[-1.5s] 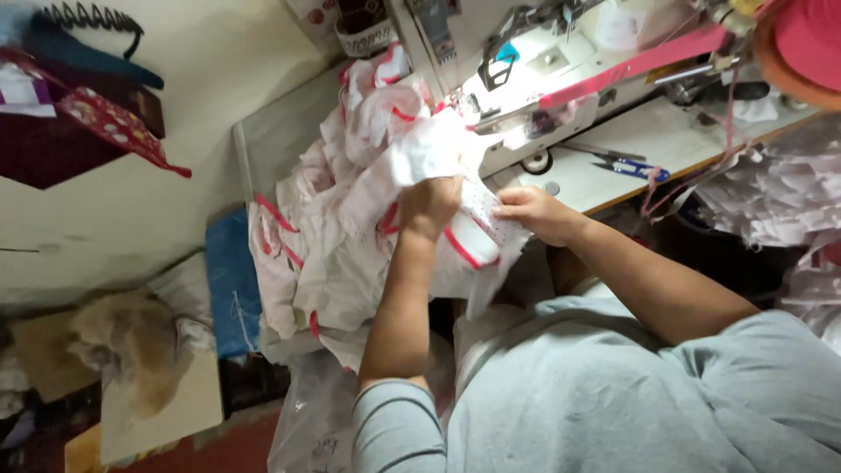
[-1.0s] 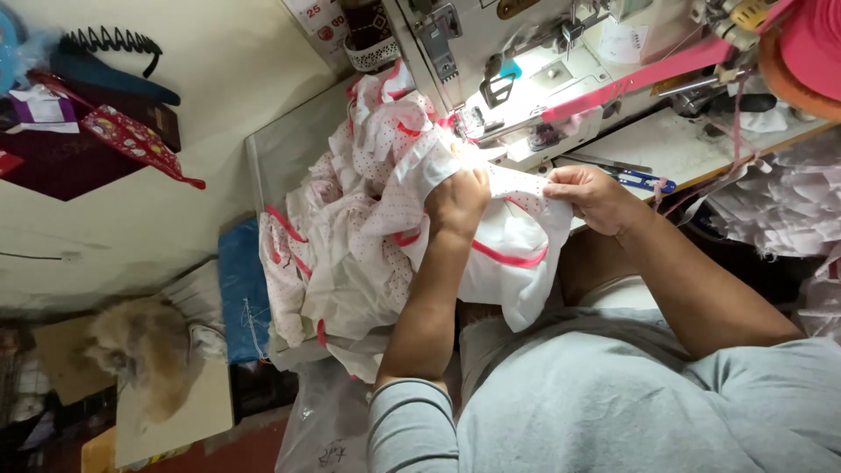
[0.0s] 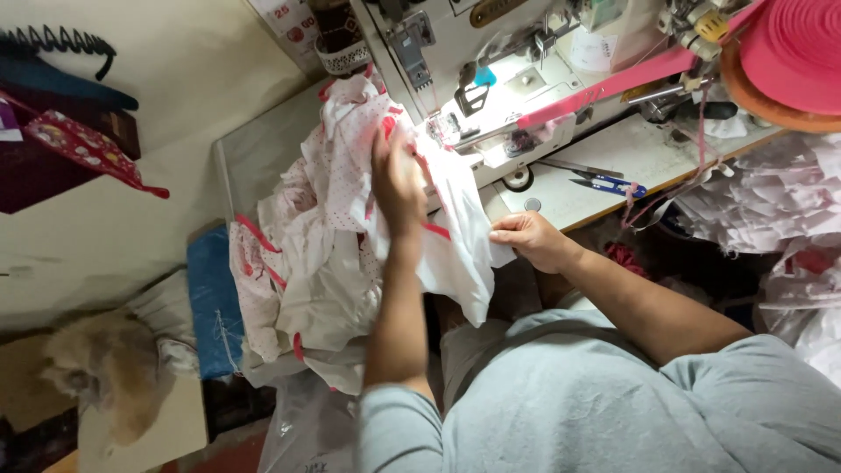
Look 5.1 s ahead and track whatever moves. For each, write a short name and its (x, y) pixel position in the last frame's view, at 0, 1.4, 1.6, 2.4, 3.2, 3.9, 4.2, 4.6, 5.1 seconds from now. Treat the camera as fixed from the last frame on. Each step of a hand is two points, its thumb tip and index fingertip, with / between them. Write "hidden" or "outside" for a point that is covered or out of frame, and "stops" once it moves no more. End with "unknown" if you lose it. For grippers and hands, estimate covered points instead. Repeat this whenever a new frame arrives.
white dotted garment with pink trim: (427, 210) (349, 166) (336, 153) (334, 168) (334, 168) hidden hidden hidden hidden
white dotted Hello Kitty garment: (328, 289) (328, 289) (321, 264) (314, 304) (267, 268) (415, 245) (417, 227) stops
left hand: (411, 159)/(400, 132) (377, 145)/(361, 121) (316, 268)/(310, 262) (233, 340)/(220, 332) (194, 343)/(185, 349) (407, 163)/(415, 167) (432, 192)/(439, 174) (437, 189)/(435, 173) (448, 189)/(444, 172)
right hand: (492, 236)/(483, 235) (411, 223)/(420, 229) (354, 182)/(359, 166) (314, 218)/(294, 209) (180, 152)/(164, 143) (483, 246)/(467, 227) (503, 258)/(498, 260) (501, 233)/(488, 233) (514, 235)/(507, 241)

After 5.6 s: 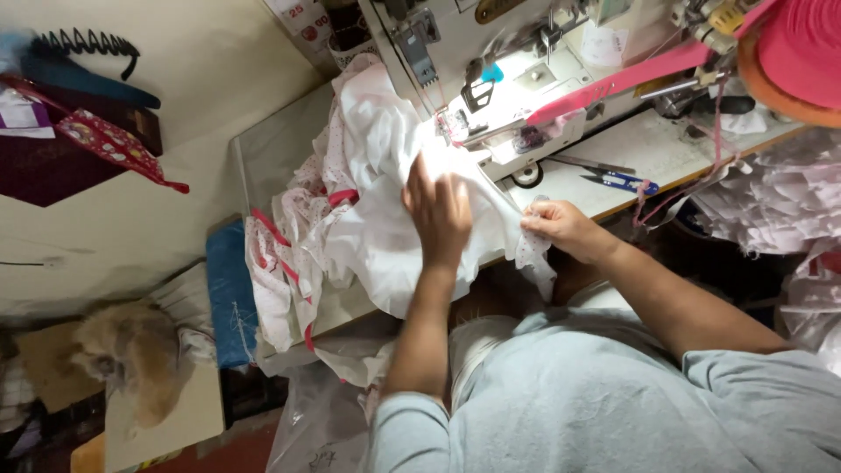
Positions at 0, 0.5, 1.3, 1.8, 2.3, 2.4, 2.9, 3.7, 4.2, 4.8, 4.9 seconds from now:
white dotted Hello Kitty garment: (427, 210) (433, 186) (443, 179) (437, 181) (442, 194) (436, 193) (409, 161) (380, 123) (413, 184) (442, 206) (423, 231)
left hand: (455, 190)/(450, 171) (419, 192)/(395, 178) (468, 264)/(472, 262) (480, 270)/(486, 254) (439, 244)/(442, 227) (428, 227)/(430, 212) (445, 166)/(435, 158) (414, 127)/(411, 112) (429, 229)/(430, 238) (502, 284)/(500, 272) (483, 273)/(489, 255)
right hand: (524, 223)/(520, 229) (512, 222)/(510, 230) (523, 225)/(517, 222) (483, 185)/(483, 188) (506, 206)/(503, 213) (505, 204)/(503, 211) (486, 192)/(479, 192) (472, 172)/(462, 162) (479, 186)/(462, 185) (532, 202)/(549, 199) (448, 226)/(435, 210)

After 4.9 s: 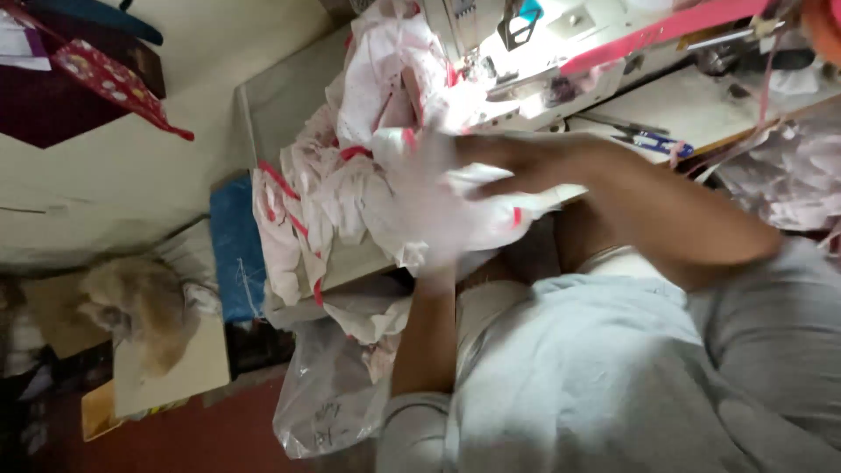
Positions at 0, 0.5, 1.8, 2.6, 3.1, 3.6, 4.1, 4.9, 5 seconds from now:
white dotted Hello Kitty garment: (447, 191) (419, 177) (446, 166) (472, 167) (459, 153) (448, 136) (426, 110) (393, 107) (392, 102)
left hand: (506, 238)/(511, 220) (443, 191)/(441, 192) (475, 139)/(470, 117) (487, 133)/(461, 105) (456, 106)/(457, 81) (498, 204)/(484, 166) (422, 140)/(435, 114) (340, 214)/(326, 208) (337, 231)/(327, 229)
right hand: (477, 184)/(463, 167) (457, 227)/(472, 216) (489, 177)/(485, 116) (556, 160)/(549, 163) (531, 186)/(523, 189) (516, 173)/(506, 142) (500, 129)/(489, 132) (395, 144)/(393, 117) (379, 136)/(389, 112)

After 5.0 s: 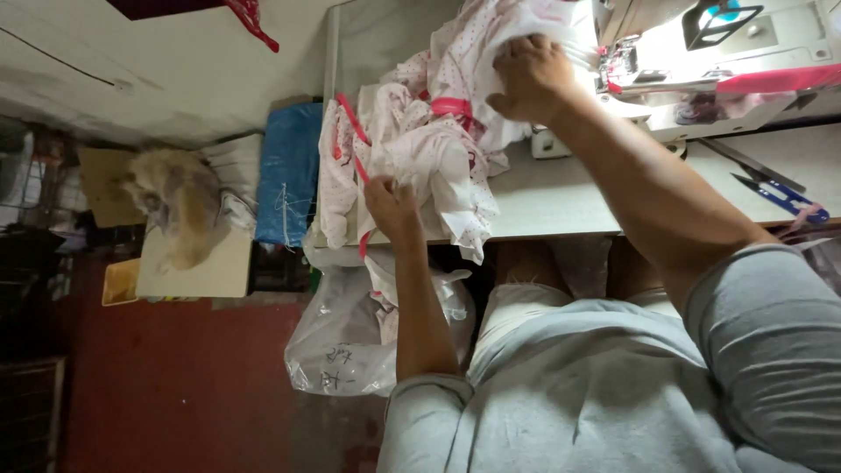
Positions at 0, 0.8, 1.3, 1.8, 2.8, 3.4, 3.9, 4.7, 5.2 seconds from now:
white dotted Hello Kitty garment: (513, 66) (531, 9) stops
white dotted Hello Kitty garment: (440, 177) (477, 206) (536, 170) (561, 183) (607, 169) (630, 160) (618, 138) (637, 106) (608, 119)
left hand: (409, 187)/(400, 182) (466, 198)/(450, 165) (363, 197)/(375, 185) (441, 159)/(434, 154) (584, 134)/(602, 115) (609, 114)/(606, 82) (526, 157)/(516, 154) (595, 175)/(581, 129) (578, 217)/(590, 218)
right hand: (486, 100)/(503, 75) (527, 167)/(522, 165) (672, 150)/(667, 145) (516, 188)/(507, 160) (603, 223)/(603, 229) (645, 202)/(639, 209) (630, 201)/(627, 213) (624, 217)/(633, 188) (603, 170)/(604, 148)

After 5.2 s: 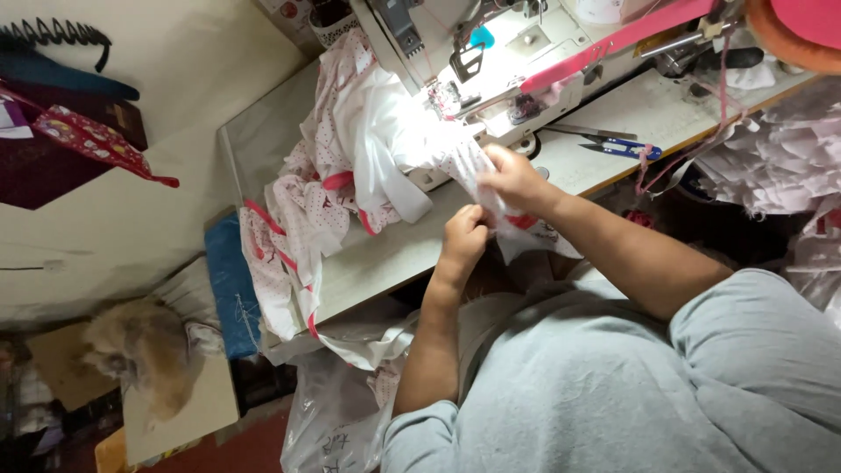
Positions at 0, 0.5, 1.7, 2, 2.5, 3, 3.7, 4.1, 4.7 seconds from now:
white dotted Hello Kitty garment: (427, 158) (461, 166) (443, 176) (433, 176) (414, 151) (395, 133) (366, 118) (432, 178) (370, 222)
left hand: (482, 229)/(491, 226) (478, 234)/(486, 224) (446, 243)/(454, 223) (416, 208)/(420, 190) (395, 124)/(392, 109) (418, 141)/(411, 119) (377, 150)/(374, 139) (450, 197)/(441, 175) (411, 248)/(423, 248)
right hand: (479, 184)/(473, 166) (613, 125)/(598, 127) (506, 182)/(502, 191) (500, 180)/(499, 189) (481, 171)/(481, 178) (474, 161)/(465, 141) (461, 172)/(447, 151) (494, 204)/(486, 203) (401, 175)/(395, 178)

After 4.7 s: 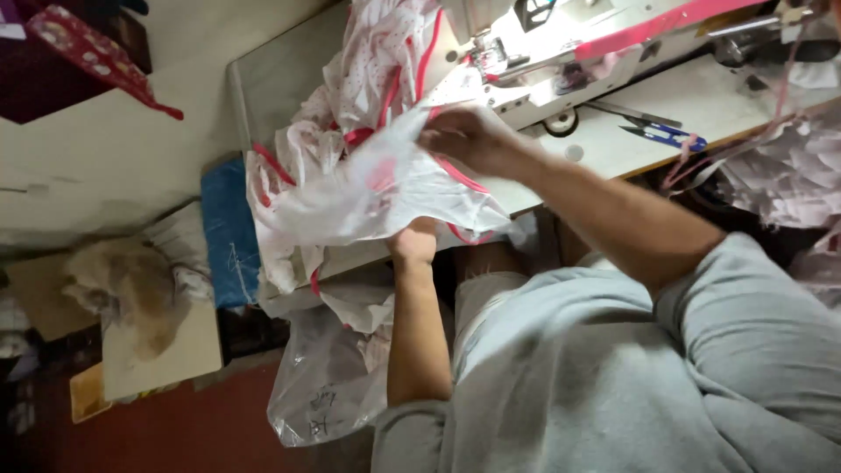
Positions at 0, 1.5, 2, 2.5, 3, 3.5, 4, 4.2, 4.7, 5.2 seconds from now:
white dotted Hello Kitty garment: (394, 184) (483, 156) (474, 158) (472, 145) (469, 161) (469, 150) (455, 137) (439, 118) stops
pink-dotted garment with pink trim: (282, 184) (282, 184) (282, 184) (282, 184) (282, 184) (282, 184) (282, 184) (282, 184) (282, 184) (263, 183)
left hand: (431, 217)/(442, 219) (478, 103)/(472, 76) (443, 44)/(441, 32) (496, 196)/(487, 185) (446, 194)/(454, 182) (452, 193)/(456, 163) (437, 116)/(427, 90) (419, 75)/(417, 56) (415, 91)/(399, 49) (230, 181)/(210, 166)
right hand: (438, 137)/(430, 139) (548, 154)/(547, 156) (519, 157)/(524, 166) (522, 166)/(524, 164) (532, 164)/(529, 145) (548, 164)/(539, 146) (517, 129)/(507, 113) (508, 109)/(495, 100) (520, 153)/(508, 134) (486, 199)/(467, 181)

